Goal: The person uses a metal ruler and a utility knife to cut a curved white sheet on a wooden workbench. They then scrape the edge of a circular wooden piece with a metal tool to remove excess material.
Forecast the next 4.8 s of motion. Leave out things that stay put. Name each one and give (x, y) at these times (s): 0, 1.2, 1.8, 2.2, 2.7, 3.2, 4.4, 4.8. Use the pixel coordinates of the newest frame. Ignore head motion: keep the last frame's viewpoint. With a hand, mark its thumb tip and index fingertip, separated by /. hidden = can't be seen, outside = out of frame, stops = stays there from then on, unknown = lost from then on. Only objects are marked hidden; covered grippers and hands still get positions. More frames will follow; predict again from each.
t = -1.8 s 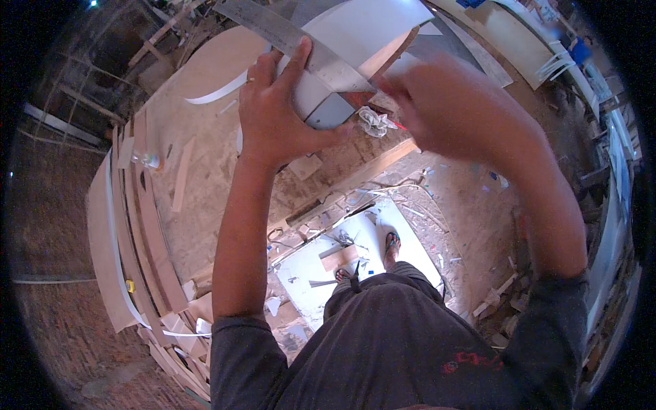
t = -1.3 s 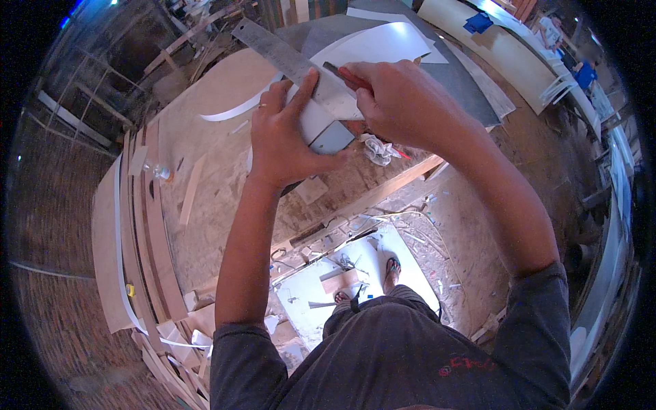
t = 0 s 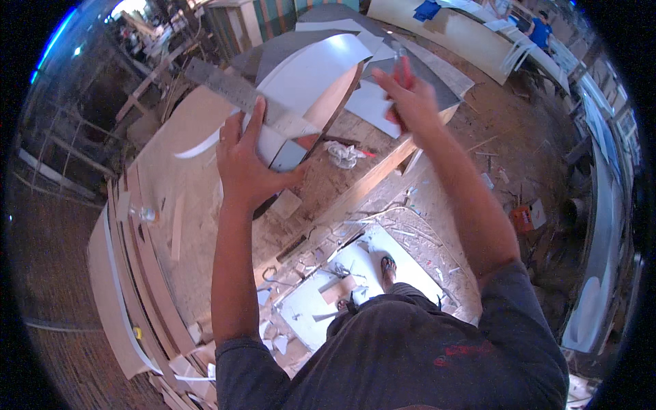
metal try square ruler: (264, 109) (270, 89) (267, 88) (264, 86) (266, 89) (261, 85) (254, 84) (285, 98)
red utility knife: (403, 74) (398, 4) (342, 10) (406, 17) (313, 87) (297, 87) (287, 82) (285, 80)
round wooden piece with white edging: (305, 118) (311, 113) (308, 116) (304, 114) (304, 117) (302, 119) (291, 116) (288, 122)
long white laminate strip: (323, 59) outside outside outside (337, 54) (337, 54) (337, 54) hidden
left hand: (304, 162)/(270, 95) (314, 157)/(279, 92) (311, 153)/(276, 91) (312, 153)/(278, 92) (313, 159)/(280, 92) (316, 158)/(283, 91) (306, 148)/(272, 84) (311, 147)/(269, 80)
right hand: (383, 75)/(394, 87) (352, 17)/(374, 5) (307, 27)/(326, 9) (383, 32)/(400, 26) (321, 97)/(321, 82) (318, 108)/(310, 91) (307, 97)/(301, 86) (308, 97)/(304, 86)

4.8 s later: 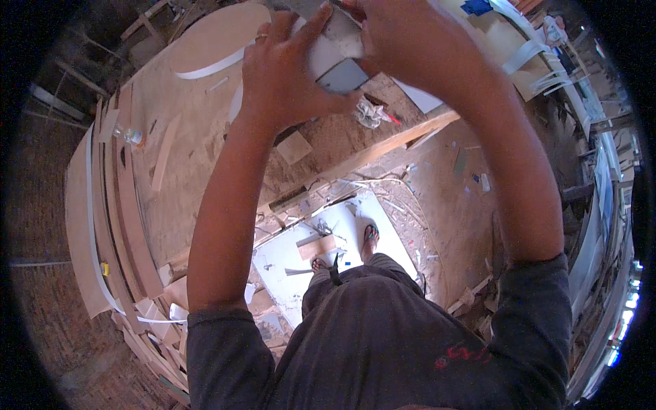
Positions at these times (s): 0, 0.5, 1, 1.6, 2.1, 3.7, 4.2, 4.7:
metal try square ruler: (338, 29) (349, 44) (334, 37) (307, 17) (314, 20) (299, 22) (279, 32) (267, 21)
red utility knife: (351, 7) (427, 75) (465, 125) (456, 19) outside (571, 81) (473, 68) (432, 83)
round wooden piece with white edging: (333, 56) (331, 65) (312, 62) (354, 46) (356, 52) (340, 49) (342, 31) (340, 20)
long white laminate strip: hidden hidden hidden (396, 6) outside (548, 50) (452, 61) (429, 58)
left hand: (351, 92)/(325, 4) (348, 94)/(328, 4) (333, 85)/(301, 3) (334, 103)/(316, 18) (332, 99)/(318, 14) (322, 100)/(299, 14) (308, 113)/(281, 21) (306, 99)/(274, 11)
right hand: (375, 34)/(370, 21) (381, 63)/(392, 47) (463, 115)/(466, 102) (418, 3)/(429, 24) outside (555, 56)/(558, 58) (457, 63)/(461, 63) (433, 89)/(437, 83)

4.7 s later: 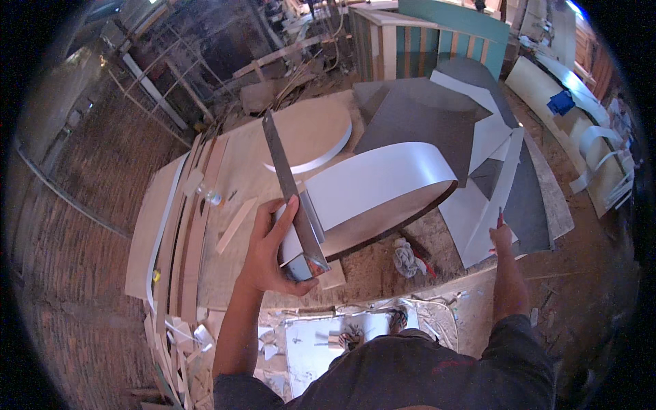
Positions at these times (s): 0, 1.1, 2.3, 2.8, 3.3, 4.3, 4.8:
metal try square ruler: (294, 203) (261, 232) (279, 238) (544, 192) (504, 227) (359, 177) (246, 222)
red utility knife: (500, 220) (460, 236) stops
round wooden piece with white edging: (364, 205) (337, 240) (339, 244) (350, 248) (352, 239) (346, 227) (337, 236)
left hand: (313, 278)/(298, 197) (324, 289)/(301, 218) (335, 297)/(307, 223) (317, 281)/(337, 231) (315, 273)/(313, 215) (318, 254)/(320, 216) (314, 255)/(316, 218)
right hand: (498, 229)/(505, 221) (323, 204)/(339, 191) (376, 271)/(379, 280) (573, 252)/(575, 238) (529, 256)/(535, 244) (457, 157)/(461, 129) (304, 166)/(311, 145)

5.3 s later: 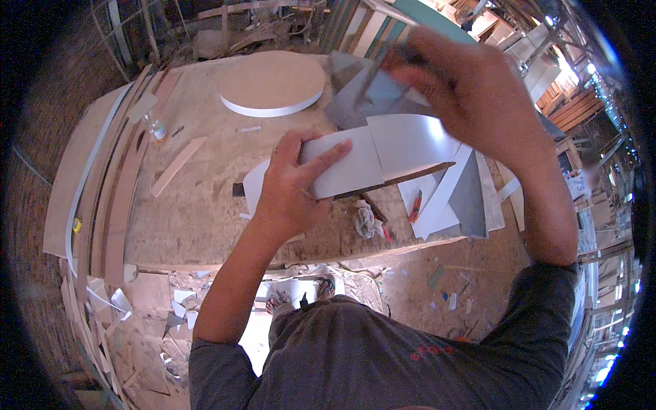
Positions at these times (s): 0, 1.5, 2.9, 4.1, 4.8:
metal try square ruler: (387, 87) (423, 260) (445, 221) stops
round wooden piece with white edging: (364, 164) (341, 151) (263, 196) (262, 212) (262, 215)
hammer with dark handle: (374, 207) (374, 207) (374, 207) (357, 177) (369, 180)
left hand: (319, 190)/(348, 145) (291, 147)/(315, 101) (194, 216)/(181, 201) (238, 274)/(221, 264) (216, 281)/(196, 280)
right hand: (395, 76)/(412, 60) (436, 218)/(435, 220) (327, 225)/(321, 225) (347, 197)/(352, 188) (355, 222)/(360, 207)

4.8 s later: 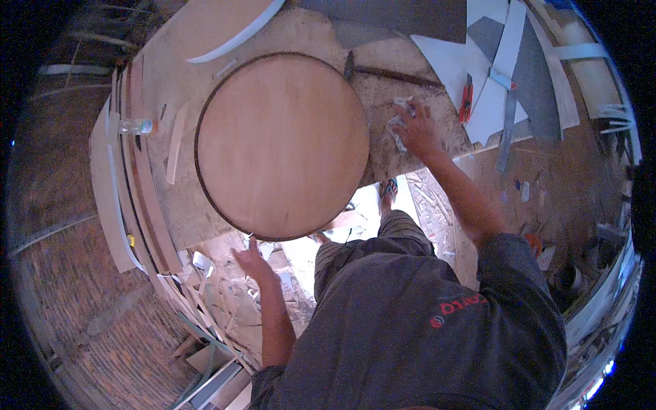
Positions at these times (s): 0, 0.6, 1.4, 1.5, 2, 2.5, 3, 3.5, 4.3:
round wooden piece with white edging: (282, 147) (298, 137) (292, 128) (291, 126) (294, 123) (300, 125) (302, 140) stops
crumpled white rag: (402, 125) (461, 147) (338, 218) (328, 228) (272, 245) (314, 249) (298, 240) (272, 232) (263, 239)
left hand: (254, 238)/(238, 240) (266, 169)/(256, 134) (279, 173)/(279, 132) (278, 172)/(278, 131) (284, 166)/(282, 124) (288, 173)/(284, 126) (292, 185)/(289, 135) stops
right hand: (393, 126)/(395, 107) (507, 128)/(500, 114) (358, 185)/(360, 184) (353, 191)/(352, 191) (306, 216)/(298, 211) (354, 234)/(348, 226) (329, 229)/(331, 212) (292, 217)/(298, 214) (288, 237)/(291, 231)

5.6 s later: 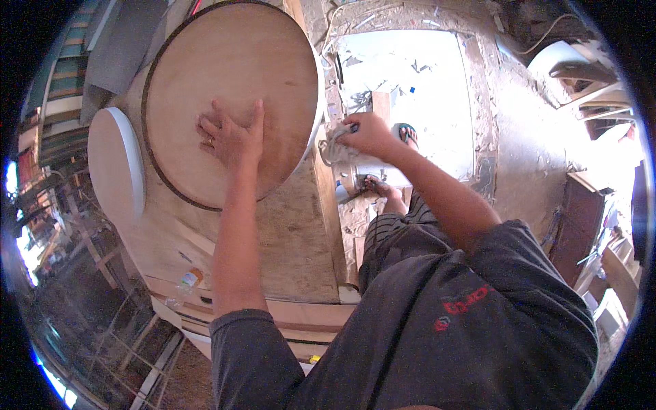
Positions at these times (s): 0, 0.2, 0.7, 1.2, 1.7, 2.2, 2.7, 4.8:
crumpled white rag: (341, 146) (331, 143) (334, 136) (402, 123) (296, 1) (281, 5) (379, 77) outside
left hand: (262, 105)/(211, 101) (261, 107)/(210, 104) (263, 106)/(211, 103) (270, 104)/(218, 99) (279, 121)/(224, 113) (285, 118)/(229, 108) (285, 112)/(230, 107) (243, 144)/(208, 168)
right hand: (336, 141)/(341, 126) (330, 140)/(334, 126) (326, 142)/(328, 126) (397, 125)/(402, 106) (294, 3)/(292, 3) (268, 2)/(270, 10) (359, 65)/(371, 68) unknown

